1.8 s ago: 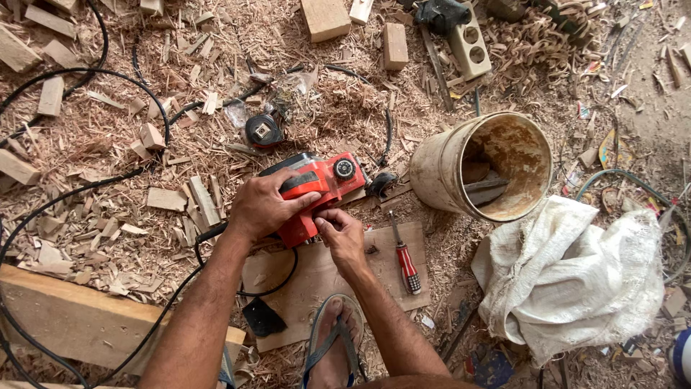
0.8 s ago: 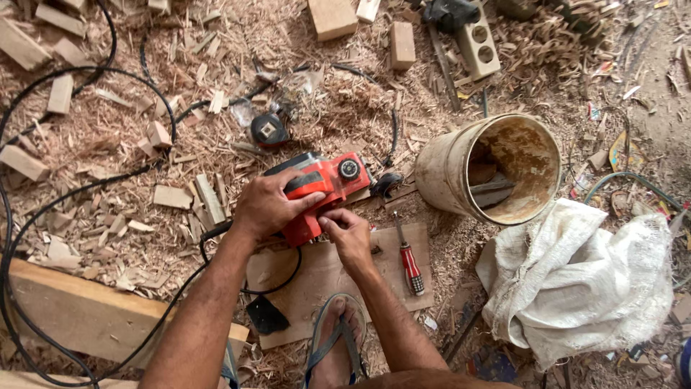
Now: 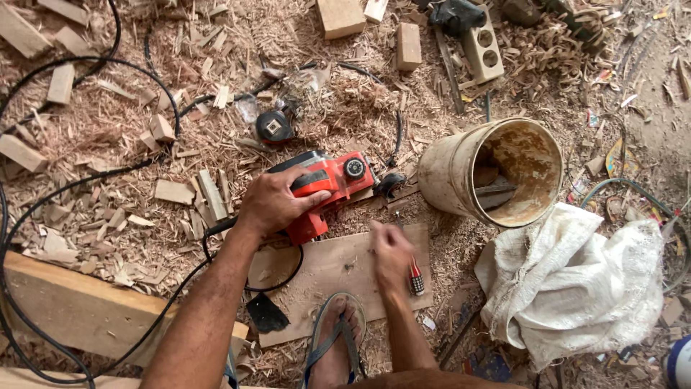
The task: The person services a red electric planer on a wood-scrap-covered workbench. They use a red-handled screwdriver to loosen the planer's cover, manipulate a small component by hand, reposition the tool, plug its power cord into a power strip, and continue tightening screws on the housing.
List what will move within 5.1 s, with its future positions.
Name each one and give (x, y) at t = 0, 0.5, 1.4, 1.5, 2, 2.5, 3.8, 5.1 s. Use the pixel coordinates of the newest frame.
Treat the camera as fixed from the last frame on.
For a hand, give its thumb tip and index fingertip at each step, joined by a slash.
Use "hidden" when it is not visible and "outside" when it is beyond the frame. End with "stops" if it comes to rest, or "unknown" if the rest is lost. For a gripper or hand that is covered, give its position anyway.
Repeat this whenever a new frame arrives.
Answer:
red-handled screwdriver: (415, 271) (416, 261) (358, 225) (357, 223) (357, 221) (363, 213) (359, 224) (361, 214)
right hand: (376, 227)/(372, 238) (412, 275)/(417, 254) (367, 236)/(357, 222) (370, 234)/(357, 221) (370, 232)/(357, 222) (381, 208)/(381, 199) (390, 208)/(383, 217) (385, 203)/(384, 200)

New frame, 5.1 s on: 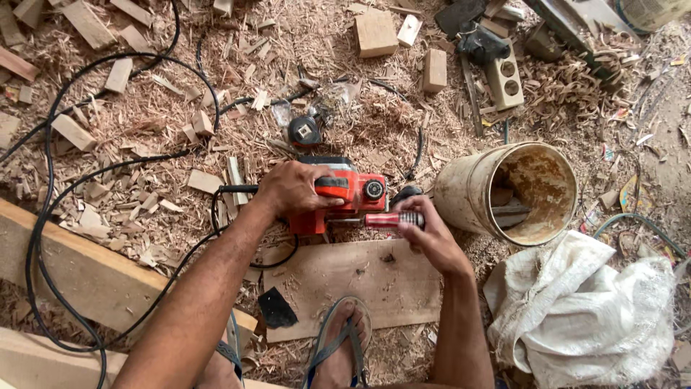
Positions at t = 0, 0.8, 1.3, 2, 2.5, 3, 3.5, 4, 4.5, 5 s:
red electric planer: (337, 194) (336, 194) (335, 195) (335, 195) (334, 192) (343, 178) (335, 130) (335, 127) (327, 124) (344, 138)
red-handled screwdriver: (379, 219) (378, 219) (377, 223) (378, 222) (391, 225) (424, 283) stops
small dark carbon brush: (364, 267) (364, 267) (364, 267) (364, 267) (364, 267) (364, 267) (372, 260) (380, 253) (413, 173) (390, 140)
left hand: (341, 206)/(332, 182) (340, 207)/(329, 183) (341, 206)/(330, 185) (340, 207)/(328, 185) (338, 206)/(330, 180) (354, 128)/(350, 138) (335, 70)/(334, 78) (336, 68)/(333, 75) (322, 70)/(322, 75) (333, 80)/(333, 90)
right hand: (402, 212)/(401, 210) (402, 215)/(401, 210) (401, 214)/(399, 217) (394, 226)/(397, 213) (409, 232)/(406, 223) (421, 290)/(430, 284) (357, 273)/(351, 264) (376, 254)/(373, 248) (404, 178)/(404, 171) (387, 151)/(390, 143)

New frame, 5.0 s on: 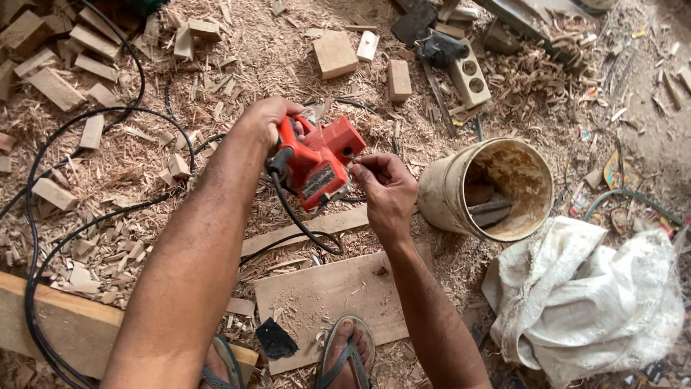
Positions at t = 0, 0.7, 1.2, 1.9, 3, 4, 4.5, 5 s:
red electric planer: (320, 159) (333, 163) (298, 199) (338, 196) (9, 312) stops
left hand: (300, 105)/(302, 113) (317, 108)/(318, 114) (304, 116)/(299, 120) (342, 123)/(319, 121) outside outside outside outside
right hand: (357, 168)/(360, 160) (378, 168)/(377, 152) (324, 123)/(332, 124) (370, 135)/(377, 136) (539, 178)/(555, 174) outside outside outside

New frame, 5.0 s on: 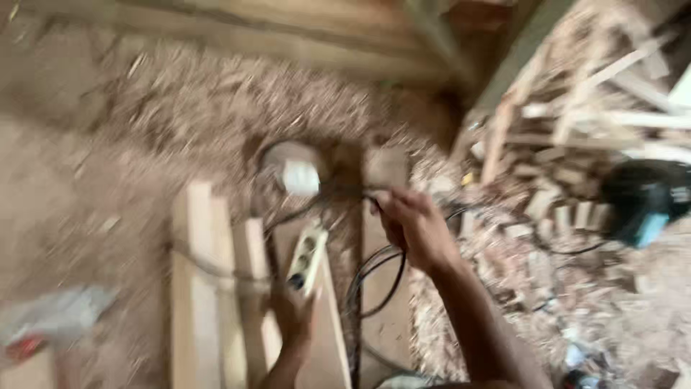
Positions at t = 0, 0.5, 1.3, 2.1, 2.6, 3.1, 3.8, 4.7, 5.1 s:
white plug on black power cord: (300, 178) (464, 242) (616, 338) (579, 294) stops
left hand: (312, 293)/(293, 289) (441, 219)/(465, 225) (646, 313)/(639, 319) outside/(593, 386) outside outside outside outside outside
right hand: (385, 194)/(380, 215) (511, 312)/(513, 300) outside outside outside outside outside outside outside

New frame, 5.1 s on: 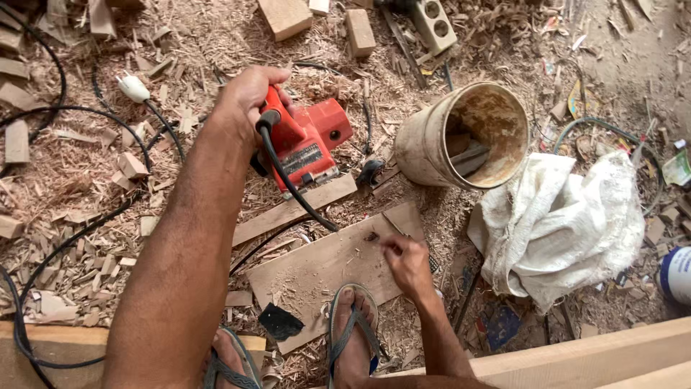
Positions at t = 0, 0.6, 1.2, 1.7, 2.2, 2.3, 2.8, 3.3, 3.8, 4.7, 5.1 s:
red electric planer: (300, 140) (304, 142) (307, 137) (313, 141) (313, 141) (316, 142) (316, 141) (317, 143) (314, 142) (310, 138) (300, 138)
small dark carbon brush: (382, 242) (381, 205) (380, 156) (406, 169) (361, 152) (350, 142) (341, 136) (343, 139) (343, 136) hidden hidden
left hand: (284, 71)/(284, 84) (287, 75)/(289, 86) (288, 72)/(290, 89) (295, 76)/(296, 87) (298, 77)/(299, 88) (299, 76)/(301, 86) (299, 74)/(301, 84) (300, 79)/(303, 88) (299, 76)/(302, 87) (297, 77)/(296, 91) (294, 80)/(292, 92)
right hand: (387, 242)/(382, 244) (367, 142)/(366, 144) (389, 161)/(383, 145) (420, 176)/(408, 164) (367, 164)/(369, 154) (354, 154)/(356, 141) (346, 140)/(346, 133) (348, 140)/(349, 135) (347, 138)/(347, 137) (347, 145)/(345, 137) (343, 139)/(343, 134)

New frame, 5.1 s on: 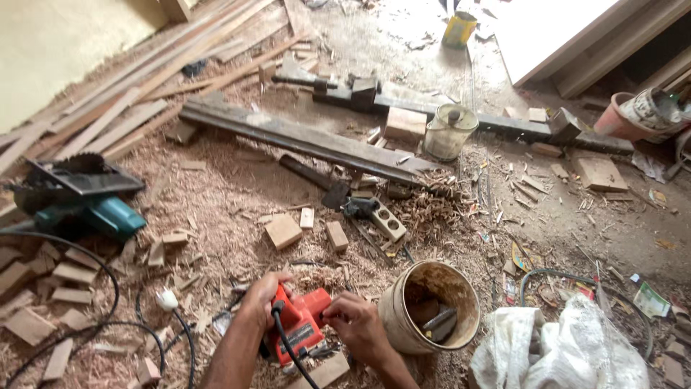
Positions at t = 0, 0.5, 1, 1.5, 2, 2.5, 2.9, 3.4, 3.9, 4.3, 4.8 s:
red electric planer: (296, 322) (299, 321) (295, 319) (299, 324) (304, 324) (305, 325) (310, 324) stops

